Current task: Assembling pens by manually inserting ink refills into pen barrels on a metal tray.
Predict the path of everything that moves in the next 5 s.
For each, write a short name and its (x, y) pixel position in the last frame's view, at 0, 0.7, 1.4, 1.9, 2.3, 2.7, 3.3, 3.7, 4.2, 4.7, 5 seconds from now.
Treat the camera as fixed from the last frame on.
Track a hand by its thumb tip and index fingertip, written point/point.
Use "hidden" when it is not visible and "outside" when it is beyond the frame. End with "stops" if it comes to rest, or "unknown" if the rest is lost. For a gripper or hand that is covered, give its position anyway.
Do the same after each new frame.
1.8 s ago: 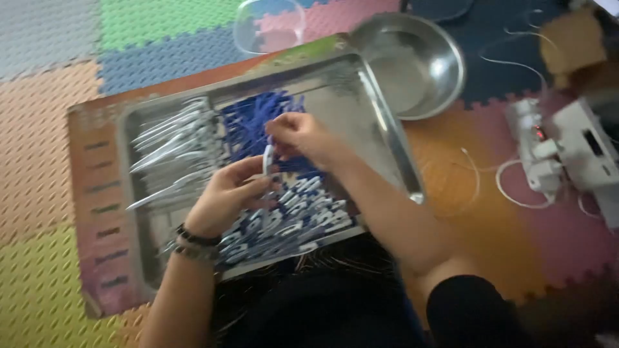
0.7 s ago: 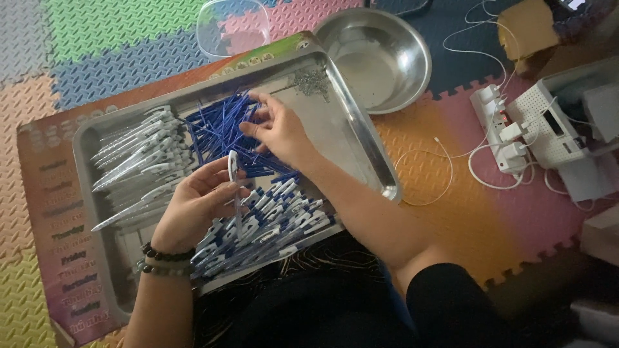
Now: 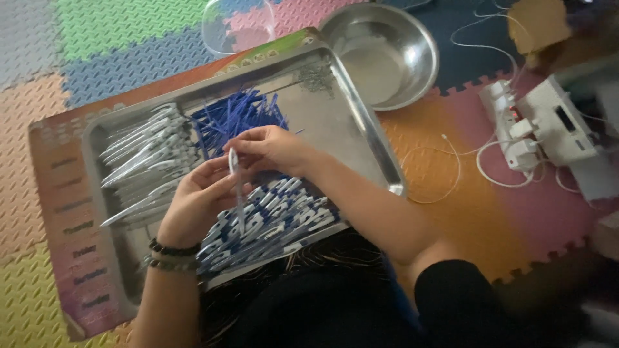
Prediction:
clear pen barrel with white clip: (237, 182) (193, 170) (192, 177) (149, 156) (143, 176) (140, 177) hidden hidden hidden hidden hidden
clear pen barrel with white clip: hidden hidden hidden hidden hidden hidden hidden hidden (223, 163) (237, 165) (237, 164)
blue ink refill: hidden hidden (236, 139) (340, 56) (342, 62) (347, 58) (335, 52) (307, 70) (285, 92) (261, 114) (259, 117)
left hand: (232, 177)/(234, 158) (201, 161)/(213, 160) (194, 159)/(202, 154) (151, 164)/(146, 157) (153, 182)/(155, 174) (156, 183)/(156, 165) (207, 201)/(212, 197) (238, 196)/(239, 191) (223, 158)/(221, 143) (234, 164)/(227, 141) (233, 165)/(225, 139)
right hand: (230, 140)/(230, 146) (235, 158)/(235, 162) (244, 129)/(233, 132) (324, 56)/(324, 63) (337, 62)/(336, 65) (340, 57)/(337, 56) (327, 53)/(323, 52) (299, 73)/(297, 77) (270, 140)/(270, 150) (249, 127)/(253, 120) (243, 140)/(248, 130)

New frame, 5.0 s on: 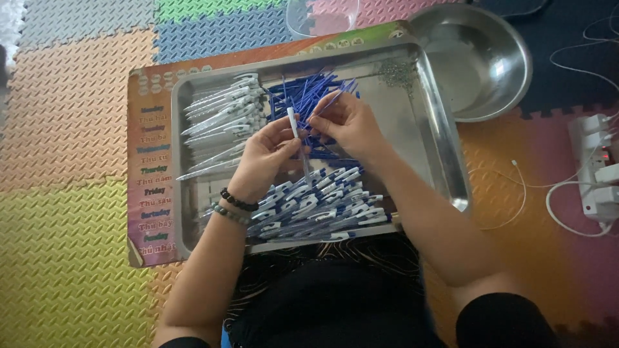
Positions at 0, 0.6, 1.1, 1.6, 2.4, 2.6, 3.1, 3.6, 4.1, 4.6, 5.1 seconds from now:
clear pen barrel with white clip: (299, 143) (299, 145) (301, 142) (301, 144) (309, 161) (308, 163) (308, 155) (310, 159) (306, 162) (293, 166) (282, 157)
blue ink refill: (332, 101) (330, 109) (329, 113) (341, 106) (357, 98) (354, 101) (353, 106) (353, 111) (383, 99) hidden hidden
left hand: (296, 142)/(293, 116) (295, 145)/(295, 116) (297, 144)/(296, 116) (300, 147)/(300, 117) (306, 164)/(314, 138) (306, 163)/(315, 140) (303, 161)/(312, 139) (305, 165)/(314, 142) (304, 168)/(313, 135) (293, 158)/(296, 121) (285, 139)/(296, 124)
right hand: (312, 120)/(319, 111) (306, 123)/(311, 115) (305, 129)/(315, 120) (310, 122)/(325, 113) (328, 100)/(331, 113) (320, 107)/(331, 118) (321, 118)/(316, 118) (324, 114)/(322, 118) (348, 92)/(353, 92) (318, 108)/(326, 95) (326, 97)/(319, 79)

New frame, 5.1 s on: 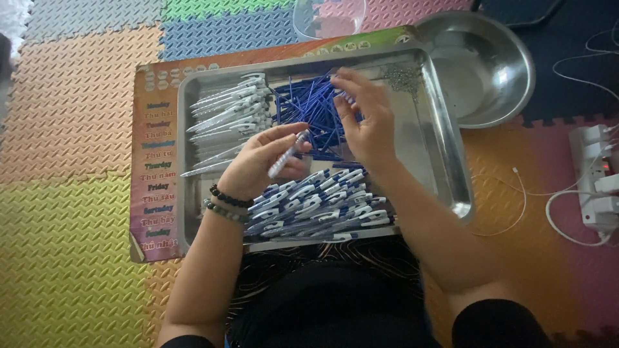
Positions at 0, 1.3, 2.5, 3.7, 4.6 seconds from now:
clear pen barrel with white clip: (288, 155) (225, 122) hidden hidden hidden
left hand: (293, 137)/(303, 123) (217, 121)/(201, 81) (284, 173)/(291, 167) (295, 141)/(295, 112) (299, 142)/(296, 112)
right hand: (335, 97)/(330, 79) (364, 96)/(362, 86) (382, 85)/(367, 76) (313, 124)/(318, 118) (307, 129)/(311, 123)

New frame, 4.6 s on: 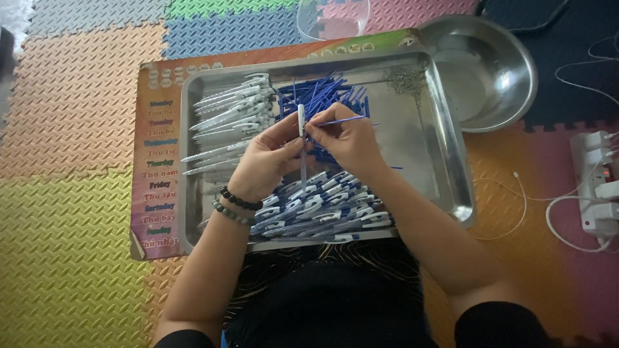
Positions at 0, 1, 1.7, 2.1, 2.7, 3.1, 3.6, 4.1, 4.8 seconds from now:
clear pen barrel with white clip: (302, 143) (314, 162) (308, 175) (302, 168) (286, 162) (277, 156) (270, 151) (241, 127) hidden
blue ink refill: (339, 121) (362, 103) (389, 90) hidden hidden hidden hidden hidden hidden
blue ink refill: hidden hidden hidden hidden (331, 121) (330, 116) (383, 92) (439, 65) (445, 60)
left hand: (300, 144)/(297, 114) (312, 163)/(321, 134) (308, 169)/(317, 135) (299, 159)/(309, 129) (291, 148)/(301, 136) (282, 140)/(293, 133) (276, 134)/(288, 127) (243, 124)/(246, 98) (213, 145)/(208, 124)
right hand: (309, 131)/(313, 125) (335, 98)/(328, 108) (355, 86)/(352, 95) (330, 102)/(331, 106) (341, 105)/(335, 112) (325, 119)/(324, 116) (377, 82)/(382, 78) (424, 67)/(422, 66) (423, 63)/(421, 65)

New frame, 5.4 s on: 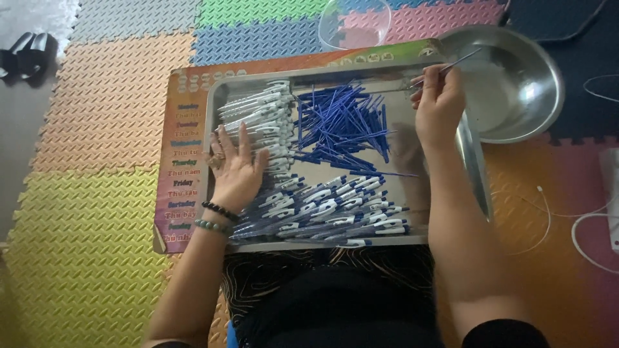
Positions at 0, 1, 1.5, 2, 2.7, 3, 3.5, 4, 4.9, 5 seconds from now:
clear pen barrel with white clip: hidden hidden (283, 137) (322, 142) (323, 143) (323, 143) (323, 150) (328, 164) (303, 147) (300, 147)
blue ink refill: (450, 66) hidden hidden (364, 114) (358, 123) (355, 123) (365, 104) (379, 99) hidden hidden
left hand: (265, 150)/(243, 123) (268, 185)/(266, 168) (283, 131)/(283, 112) (319, 140)/(319, 116) (320, 144)/(319, 115) (321, 143)/(317, 114) (322, 150)/(326, 123) (326, 160)/(338, 135) (309, 136)/(321, 128) (307, 136)/(321, 127)
right hand: (430, 71)/(425, 74) (382, 88)/(383, 93) (338, 129)/(338, 131) (341, 122)/(342, 119) (330, 133)/(337, 129) (329, 135)/(335, 131) (344, 107)/(341, 111) (356, 96)/(350, 101) (331, 123)/(328, 129) (333, 126)/(331, 129)

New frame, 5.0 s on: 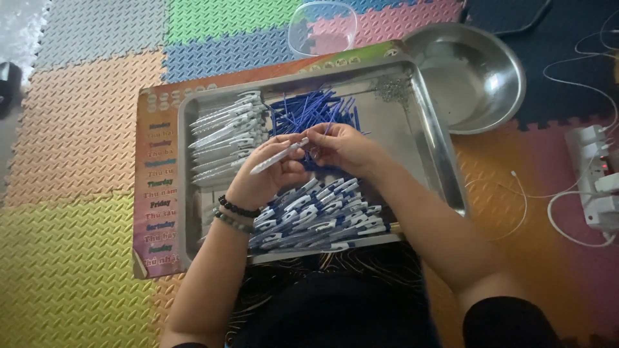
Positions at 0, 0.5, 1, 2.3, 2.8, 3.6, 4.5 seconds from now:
clear pen barrel with white clip: (280, 156) (279, 164) (270, 162) (269, 157) (203, 122) hidden hidden
blue ink refill: hidden (324, 122) (328, 121) (436, 70) (408, 78) (358, 93) (374, 91)
left hand: (285, 144)/(299, 134) (286, 145)/(297, 129) (283, 141)/(294, 133) (280, 138)/(293, 125) (209, 120)/(207, 111) (241, 199)/(244, 193) (244, 194)/(246, 187)
right hand: (311, 132)/(309, 136) (320, 119)/(311, 124) (334, 108)/(324, 118) (437, 65)/(428, 65) (358, 95)/(354, 95) (346, 98)/(337, 102) (363, 92)/(346, 106)

